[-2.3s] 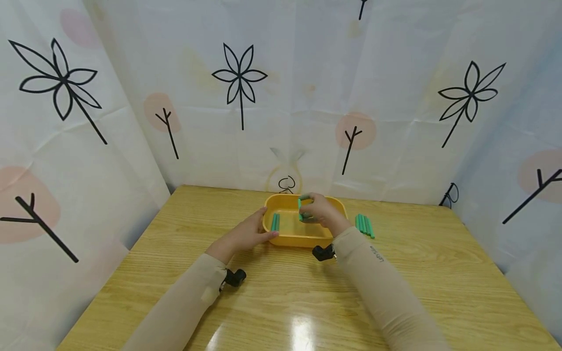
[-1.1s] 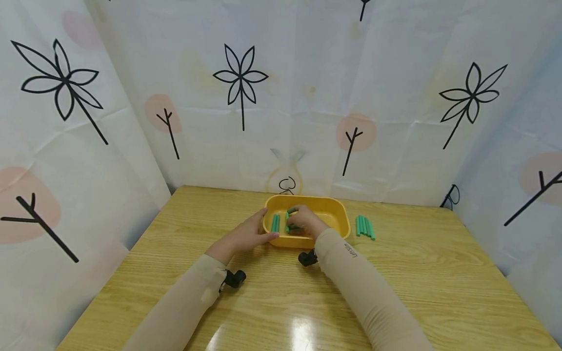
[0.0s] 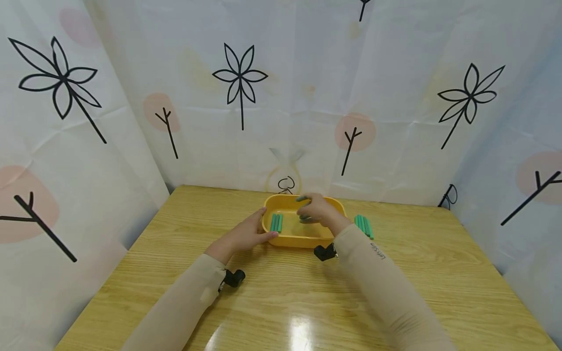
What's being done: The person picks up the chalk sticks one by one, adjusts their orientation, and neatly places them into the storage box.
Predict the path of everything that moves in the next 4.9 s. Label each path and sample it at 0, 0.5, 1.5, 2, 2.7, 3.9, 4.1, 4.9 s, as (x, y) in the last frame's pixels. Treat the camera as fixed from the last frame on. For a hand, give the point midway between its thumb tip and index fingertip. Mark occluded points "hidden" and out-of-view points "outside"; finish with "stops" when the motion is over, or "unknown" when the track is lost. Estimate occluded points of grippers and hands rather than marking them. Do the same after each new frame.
green chalk stick: (369, 228) (369, 228) (369, 228) (369, 228) (370, 229) (372, 230) (374, 229) (364, 209)
right hand: (296, 207) (318, 197) (356, 199) (368, 211) (371, 223) (373, 227) (373, 225) (362, 206)

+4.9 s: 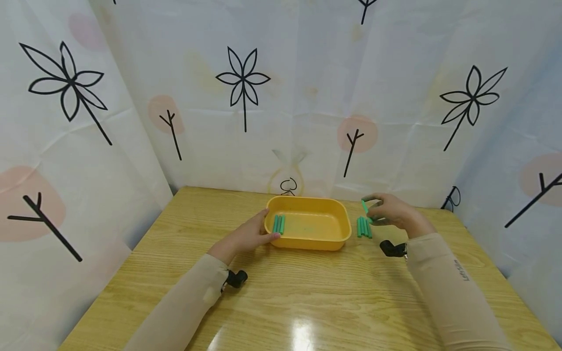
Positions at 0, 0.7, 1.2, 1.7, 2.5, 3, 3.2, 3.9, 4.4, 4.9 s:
green chalk stick: (366, 211) (342, 201) (322, 202) (307, 207) (292, 219) (290, 223) (290, 223) (286, 226) stops
right hand: (364, 207) (340, 197) (320, 198) (304, 202) (290, 216) (288, 219) (288, 220) (293, 217) (301, 210) (313, 201)

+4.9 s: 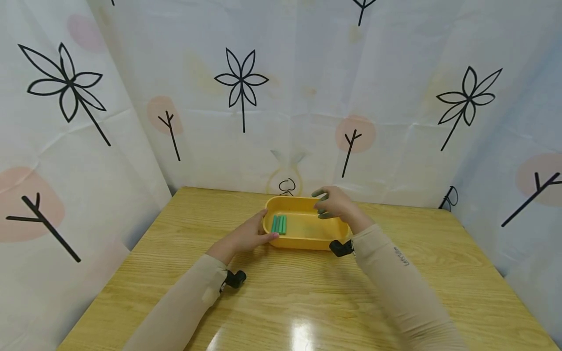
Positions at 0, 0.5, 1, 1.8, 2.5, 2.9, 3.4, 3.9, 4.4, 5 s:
green chalk stick: (366, 228) (366, 228) (366, 228) (366, 228) (366, 228) (366, 228) (367, 228) (370, 221) (363, 211) (347, 203)
right hand: (312, 201) (336, 196) (361, 199) (371, 215) (367, 224) (368, 226) (369, 227) (371, 217) (362, 207) (346, 199)

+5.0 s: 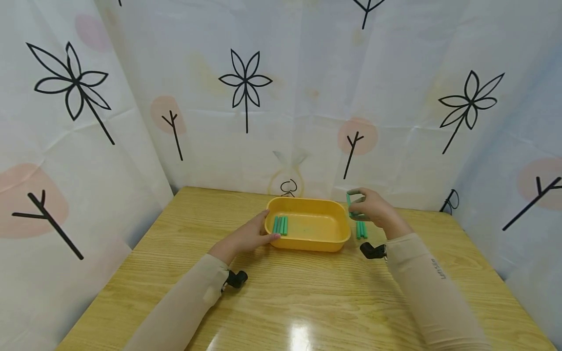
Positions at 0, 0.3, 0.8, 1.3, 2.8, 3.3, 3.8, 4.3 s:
green chalk stick: (350, 205) (336, 203) (315, 204) (302, 215) (289, 226) stops
right hand: (348, 201) (334, 198) (314, 201) (300, 211) (294, 221) (301, 214) (308, 206) (321, 201)

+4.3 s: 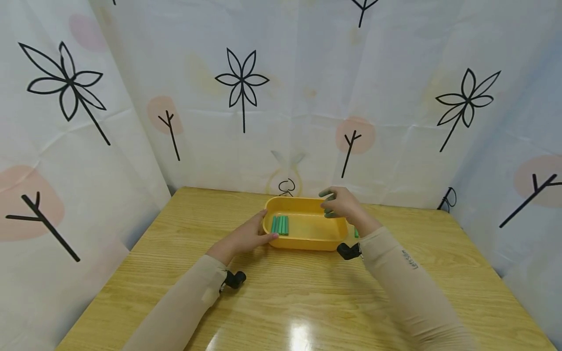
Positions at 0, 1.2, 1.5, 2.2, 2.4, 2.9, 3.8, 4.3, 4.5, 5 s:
green chalk stick: (363, 227) (363, 227) (363, 227) (363, 227) (363, 227) (363, 228) (368, 223) (363, 211) (360, 207) (344, 197)
right hand: (319, 200) (361, 207) (365, 212) (364, 222) (364, 222) (362, 226) (368, 220) (360, 208) (357, 203) (341, 193)

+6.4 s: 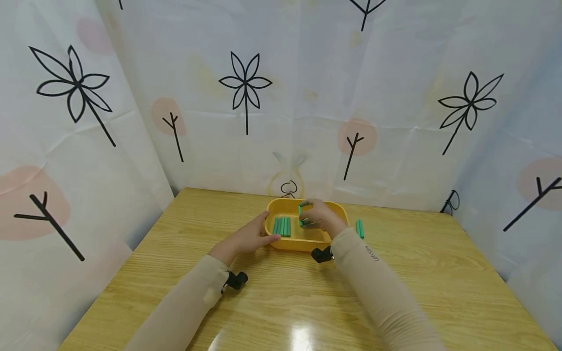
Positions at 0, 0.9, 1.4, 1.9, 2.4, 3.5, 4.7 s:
green chalk stick: (300, 215) (295, 226) stops
right hand: (298, 212) (293, 222) (296, 220) (305, 212) (320, 202) (355, 197) (363, 220)

